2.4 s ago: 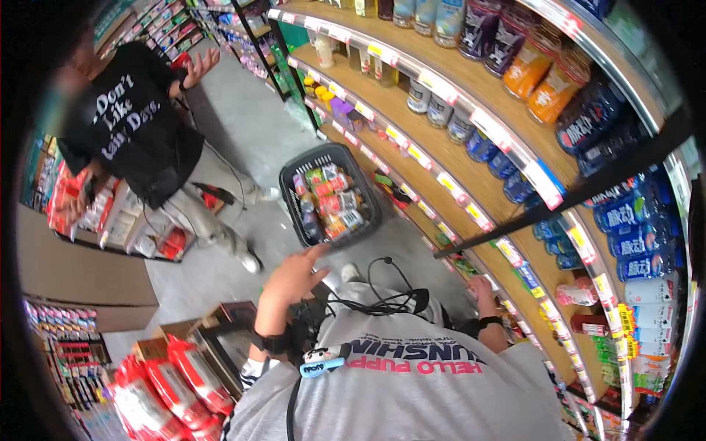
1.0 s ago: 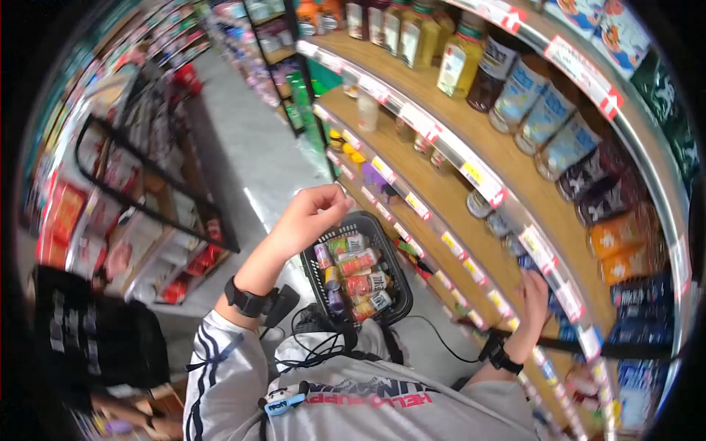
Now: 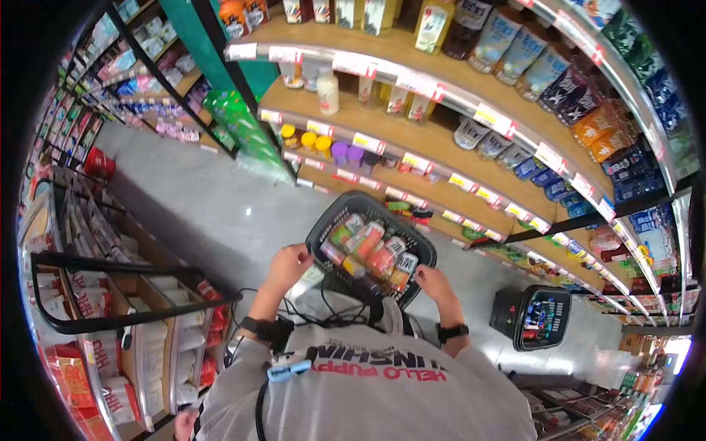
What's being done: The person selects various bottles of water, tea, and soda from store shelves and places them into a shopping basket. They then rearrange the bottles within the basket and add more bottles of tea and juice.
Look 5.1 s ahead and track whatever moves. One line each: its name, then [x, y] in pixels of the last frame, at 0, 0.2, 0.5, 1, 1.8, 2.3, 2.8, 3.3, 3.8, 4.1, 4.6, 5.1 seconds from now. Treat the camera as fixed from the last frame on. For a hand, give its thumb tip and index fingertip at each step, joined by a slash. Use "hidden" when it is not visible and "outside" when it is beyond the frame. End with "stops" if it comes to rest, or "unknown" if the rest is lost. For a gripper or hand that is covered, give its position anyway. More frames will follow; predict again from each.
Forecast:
left hand: [311, 260]/[302, 259] [285, 233]/[276, 240] [244, 168]/[234, 180] [221, 157]/[217, 165] [201, 175]/[199, 183] [202, 193]/[200, 198] [205, 249]/[205, 247] [210, 302]/[214, 296] [235, 289]/[242, 281] [279, 264]/[286, 259] [309, 252]/[317, 245] [429, 288]/[441, 279]
right hand: [416, 276]/[419, 272] [395, 266]/[398, 261] [359, 235]/[365, 232] [284, 212]/[289, 211] [254, 213]/[264, 213] [252, 242]/[255, 236] [277, 324]/[283, 324] [284, 369]/[285, 367] [331, 354]/[331, 354] [358, 346]/[358, 344] [408, 291]/[408, 286] [587, 239]/[583, 225]

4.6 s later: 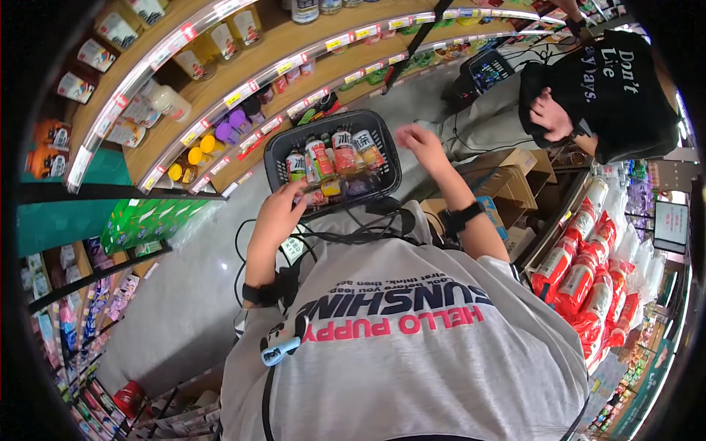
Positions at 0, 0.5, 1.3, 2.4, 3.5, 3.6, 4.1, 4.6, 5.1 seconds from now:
left hand: [307, 199]/[305, 187] [431, 98]/[429, 85] [544, 75]/[522, 39] [570, 93]/[562, 59] [509, 89]/[501, 71] [506, 84]/[493, 65] [525, 44]/[516, 33] [518, 48]/[514, 42] outside
right hand: [404, 136]/[398, 135] outside unknown

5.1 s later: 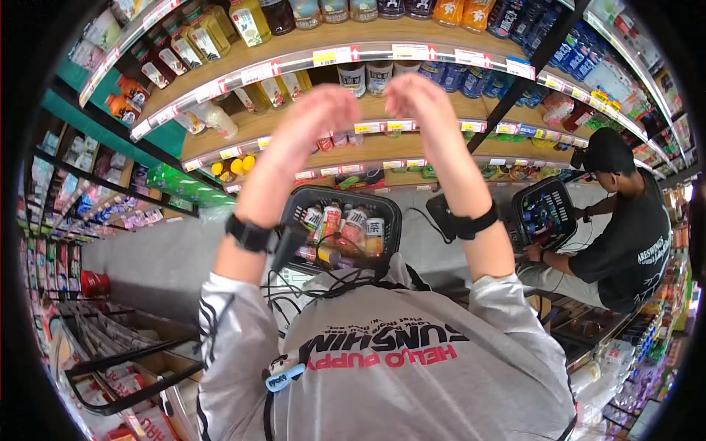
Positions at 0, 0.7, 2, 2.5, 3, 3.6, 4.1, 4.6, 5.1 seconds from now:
left hand: [340, 98]/[353, 98] outside unknown
right hand: [397, 85]/[387, 94] [306, 216]/[296, 176] [304, 214]/[310, 176] [342, 156]/[311, 145] [362, 161]/[321, 131] [335, 204]/[306, 173] [335, 228]/[303, 197] [335, 228]/[307, 205] [345, 198]/[330, 184]

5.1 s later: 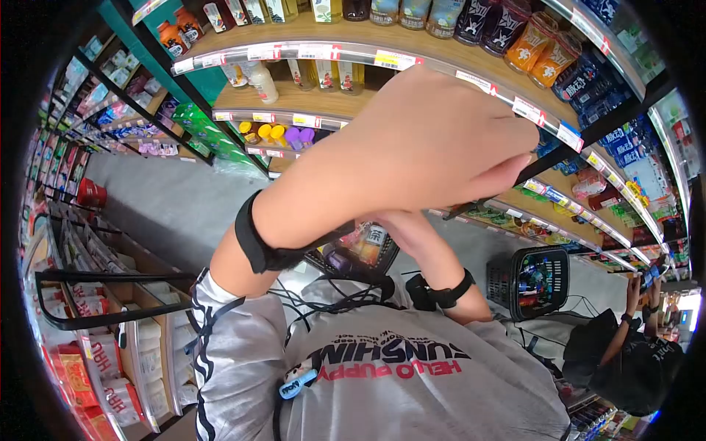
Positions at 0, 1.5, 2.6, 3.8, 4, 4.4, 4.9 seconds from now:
red-label iced tea bottle: [355, 229] [355, 229] [348, 222] [354, 207] [364, 210] [382, 219] [406, 225]
left hand: [503, 157]/[500, 147] [355, 235]/[357, 234] [339, 239]/[334, 235] [331, 201]/[347, 208] [326, 208]/[337, 212] [337, 205]/[340, 214] [373, 206]/[371, 205]
right hand: [363, 212]/[352, 193] [404, 235]/[402, 230] [352, 212]/[364, 214] [363, 209]/[375, 194] [384, 209]/[400, 190] [420, 229]/[428, 213] [446, 229]/[438, 231]

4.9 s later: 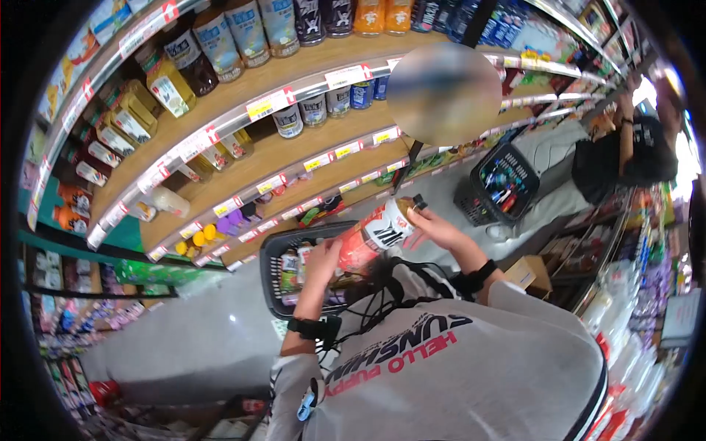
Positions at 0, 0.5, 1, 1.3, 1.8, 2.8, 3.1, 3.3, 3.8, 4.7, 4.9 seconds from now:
red-label iced tea bottle: [375, 234] [392, 170] [375, 154] [372, 153] [366, 160] stops
green-label grapefruit iced tea bottle: [308, 265] [308, 265] [308, 265] [308, 265] [308, 265] [305, 267] [310, 260] [321, 246] [335, 215] [340, 163] [340, 164]
left hand: [338, 240]/[334, 239] [377, 179]/[366, 181] [385, 154]/[379, 154] [390, 163]/[384, 161] [368, 218]/[367, 217] [305, 283]/[307, 283] [303, 281]/[312, 278] [306, 266]/[316, 260] [333, 230]/[311, 228] [348, 183]/[335, 182] [338, 207]/[330, 207]
right hand: [410, 214]/[403, 218] [402, 161]/[398, 154] [386, 149]/[387, 144] [381, 140]/[382, 134] [390, 154]/[393, 152] [297, 259]/[305, 247] [307, 257]/[306, 239] [317, 250]/[315, 225] [331, 190]/[333, 192] [340, 162]/[344, 157] [343, 164]/[349, 159]

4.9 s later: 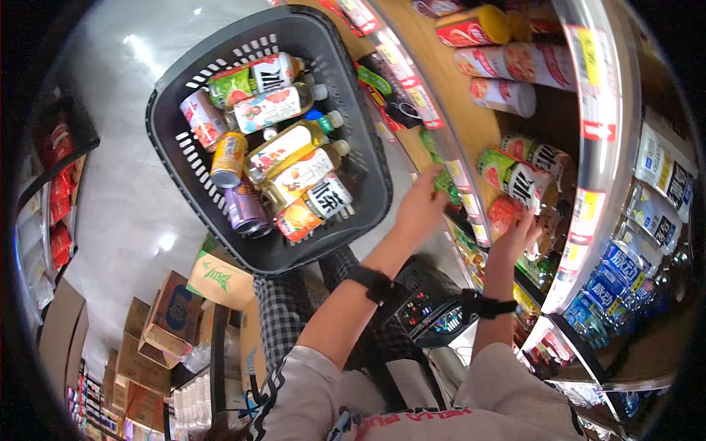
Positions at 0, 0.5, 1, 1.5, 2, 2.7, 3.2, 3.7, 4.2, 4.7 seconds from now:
green-label grapefruit iced tea bottle: [254, 79] [254, 79] [250, 79] [318, 138] [513, 165] [516, 145] [508, 139] [508, 139] [508, 139] hidden
pink can with white lid: [204, 119] [204, 119] [204, 119] [204, 119] [204, 119] [204, 119] [204, 119] [208, 107] [322, 109] [494, 109]
left hand: [441, 194]/[435, 169] [238, 103]/[230, 91] [215, 80]/[212, 80] [287, 142]/[249, 118] [488, 150]/[465, 119] [478, 153]/[473, 135] [233, 136]/[231, 126] [188, 135]/[199, 126] [249, 133]/[271, 123] [445, 186]/[448, 164]
right hand: [531, 210]/[530, 210] [298, 78]/[311, 76] [268, 58]/[316, 62] [362, 151]/[387, 149] [519, 199]/[552, 191] [545, 164]/[556, 165] [408, 133]/[448, 116] [189, 111]/[219, 78] [278, 124]/[338, 83] [473, 115]/[523, 102]

